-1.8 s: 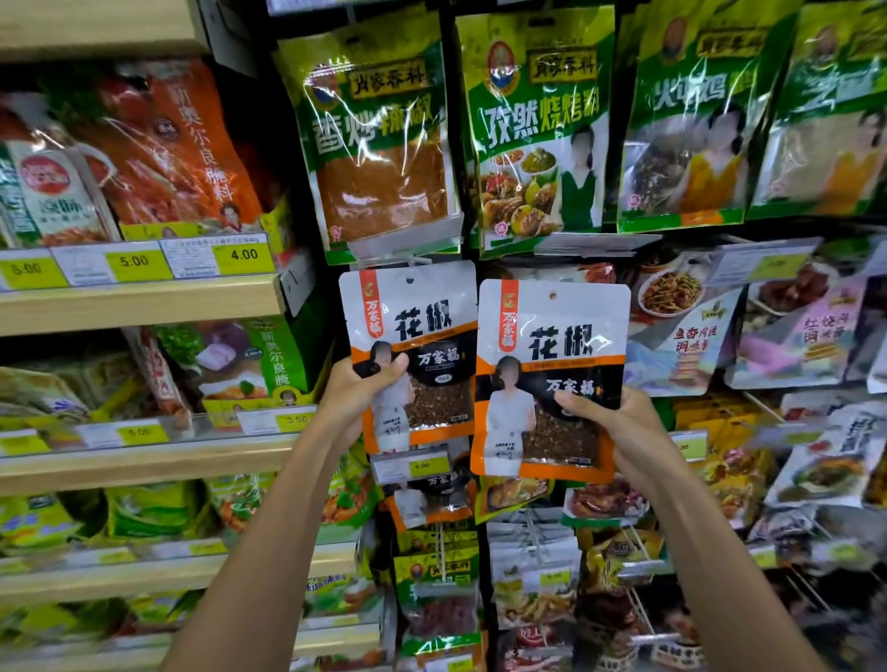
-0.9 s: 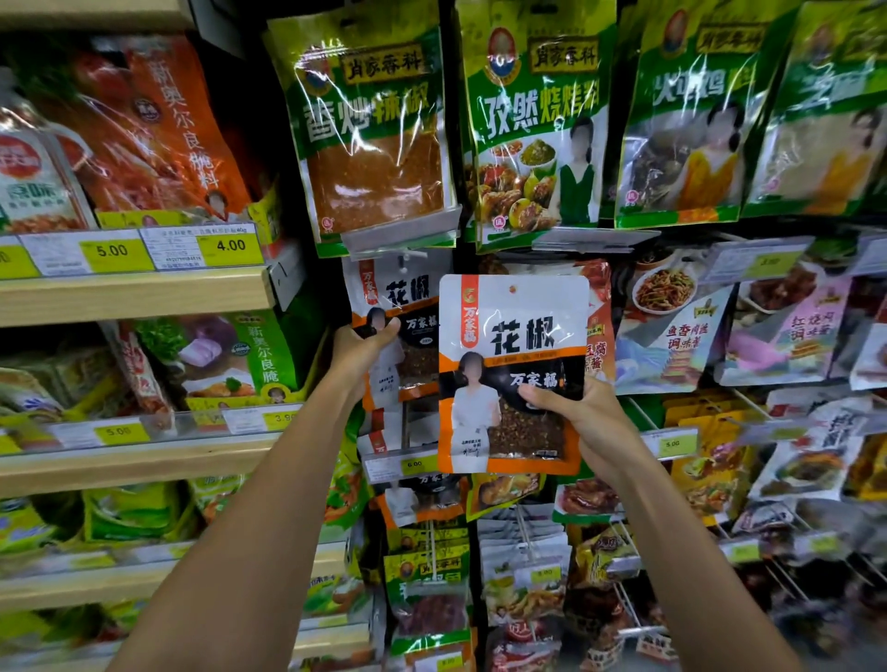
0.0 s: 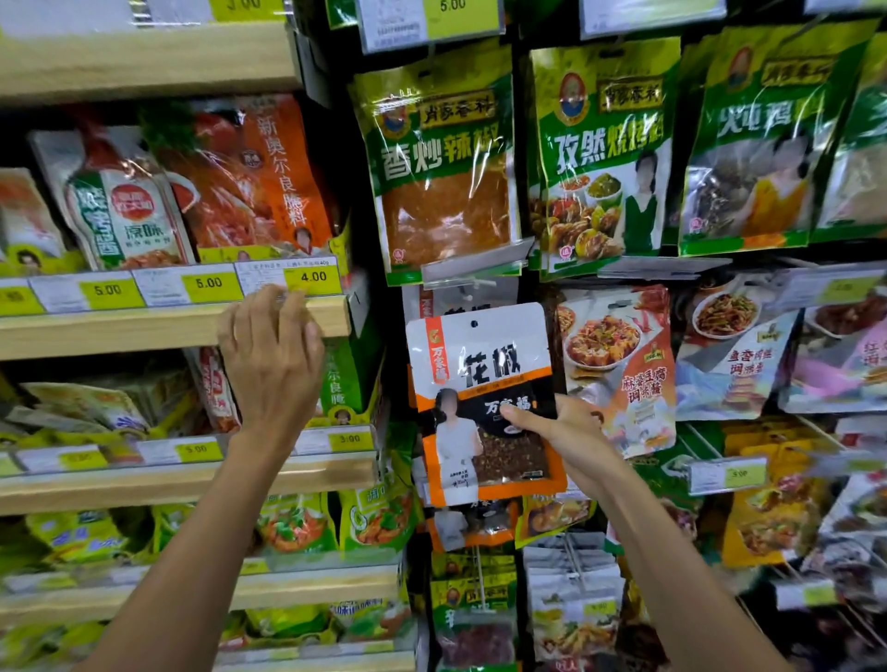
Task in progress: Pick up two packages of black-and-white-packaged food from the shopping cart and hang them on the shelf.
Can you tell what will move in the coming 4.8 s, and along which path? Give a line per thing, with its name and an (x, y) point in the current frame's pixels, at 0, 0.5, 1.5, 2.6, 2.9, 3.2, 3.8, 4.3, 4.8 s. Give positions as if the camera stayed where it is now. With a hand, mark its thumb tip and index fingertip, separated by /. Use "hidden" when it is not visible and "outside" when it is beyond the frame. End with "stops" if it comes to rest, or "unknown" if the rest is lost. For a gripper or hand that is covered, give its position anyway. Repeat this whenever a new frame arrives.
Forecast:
black-and-white peppercorn packet: (485, 405) (478, 386) (464, 354) hidden hidden hidden hidden hidden hidden
left hand: (297, 314)/(290, 294) (298, 315)/(291, 293) (301, 317)/(292, 296) outside outside outside outside outside outside
right hand: (501, 404)/(499, 405) (500, 394)/(495, 396) (474, 352)/(484, 353) outside outside outside outside outside outside

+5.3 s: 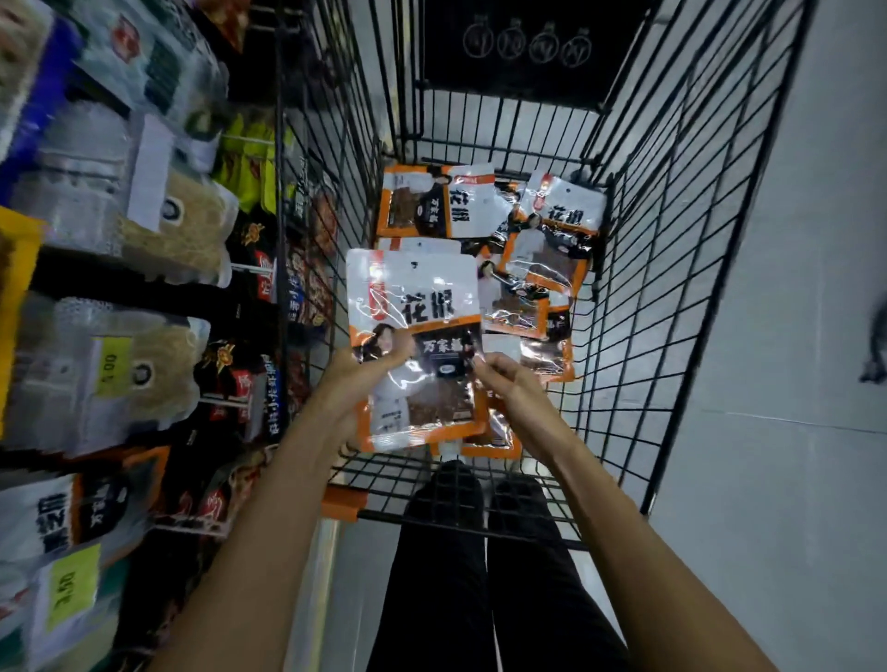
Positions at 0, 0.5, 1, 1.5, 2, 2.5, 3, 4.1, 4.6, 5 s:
black-and-white peppercorn packet: (416, 346) (381, 352) (377, 353) (250, 534) hidden hidden hidden hidden hidden hidden
black-and-white peppercorn packet: (496, 420) (478, 397) (492, 399) (539, 457) hidden hidden hidden hidden hidden hidden
left hand: (417, 345)/(400, 344) (380, 343)/(351, 330) (377, 349)/(350, 334) (252, 576)/(219, 557) unknown
right hand: (468, 362)/(462, 369) (486, 394)/(508, 399) (497, 397)/(497, 389) (530, 449)/(532, 416) unknown

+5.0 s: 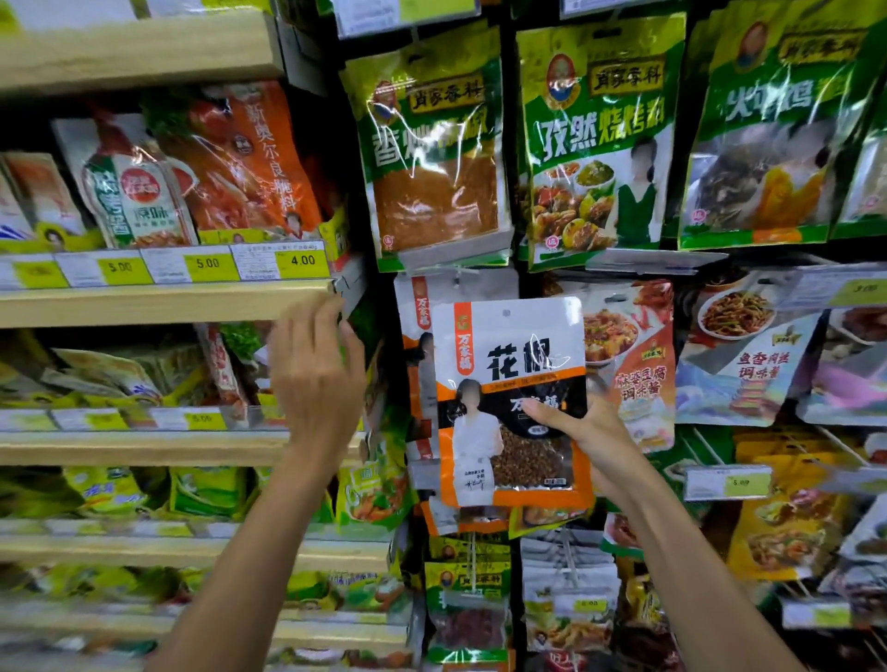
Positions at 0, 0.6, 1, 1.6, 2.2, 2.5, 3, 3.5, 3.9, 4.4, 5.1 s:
black-and-white peppercorn packet: (513, 402) (431, 363) (426, 355) (440, 334) stops
left hand: (335, 317)/(332, 302) (310, 294)/(304, 279) (311, 291)/(304, 277) (312, 313)/(312, 293) outside outside outside outside outside outside outside
right hand: (521, 405)/(519, 387) (474, 378)/(481, 360) (464, 363)/(468, 359) (507, 392)/(526, 374) outside outside outside outside outside outside outside

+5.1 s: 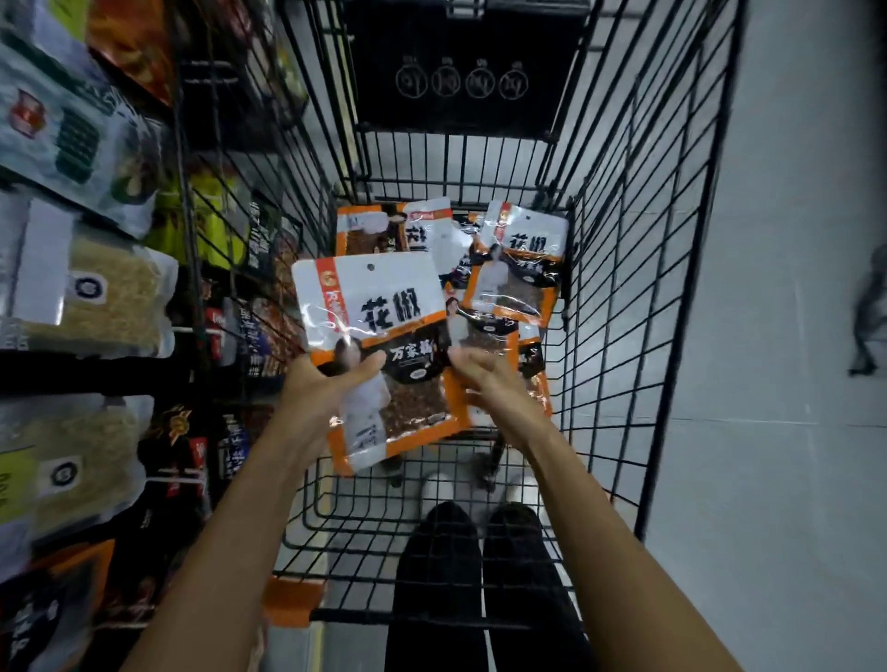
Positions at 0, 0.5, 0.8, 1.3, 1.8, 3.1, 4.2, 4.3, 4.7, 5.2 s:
black-and-white peppercorn packet: (381, 358) (345, 368) (342, 370) (293, 418) outside hidden hidden hidden hidden hidden
black-and-white peppercorn packet: (485, 337) (467, 340) (462, 334) (468, 364) (495, 653) hidden hidden hidden hidden hidden
left hand: (390, 356)/(365, 347) (350, 360)/(335, 346) (347, 362)/(336, 350) (304, 413)/(288, 392) outside unknown
right hand: (445, 352)/(439, 366) (471, 340)/(509, 347) (453, 342)/(462, 343) (478, 391)/(487, 389) outside/(524, 593) unknown

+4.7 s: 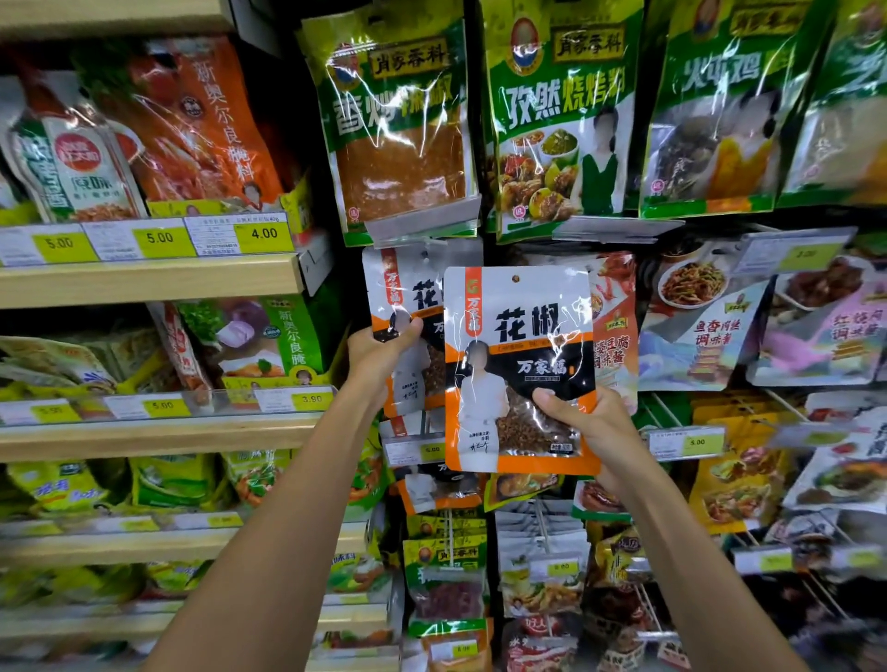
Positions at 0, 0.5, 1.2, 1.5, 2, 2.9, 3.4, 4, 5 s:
black-and-white peppercorn packet: (412, 327) (371, 299) hidden hidden hidden hidden hidden hidden hidden
black-and-white peppercorn packet: (521, 369) (464, 368) (436, 342) (433, 329) (431, 320) hidden hidden hidden hidden
left hand: (421, 319)/(399, 318) (282, 278)/(281, 264) (275, 271)/(266, 255) (274, 271)/(267, 255) (277, 277)/(266, 250) outside outside outside outside
right hand: (535, 395)/(535, 390) (482, 389)/(481, 378) (450, 360)/(453, 349) (445, 347)/(468, 373) (451, 343)/(476, 375) outside outside outside outside

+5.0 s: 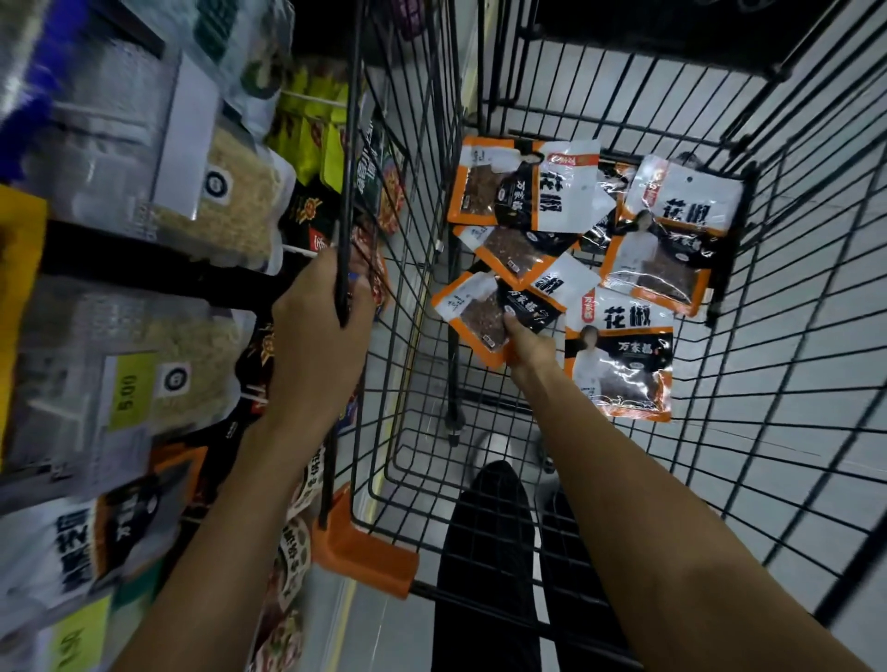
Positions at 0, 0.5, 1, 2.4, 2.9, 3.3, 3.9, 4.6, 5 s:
black-and-white peppercorn packet: (510, 302) (581, 362) (516, 360) (475, 352) hidden hidden hidden hidden hidden
black-and-white peppercorn packet: (619, 353) (619, 353) (619, 353) (637, 360) outside hidden hidden hidden hidden
left hand: (361, 268)/(362, 275) (448, 287)/(435, 239) (521, 360)/(502, 351) (479, 353)/(457, 346) unknown
right hand: (500, 316)/(499, 323) (589, 394)/(595, 387) (597, 348)/(599, 351) (627, 371)/(629, 365) outside unknown

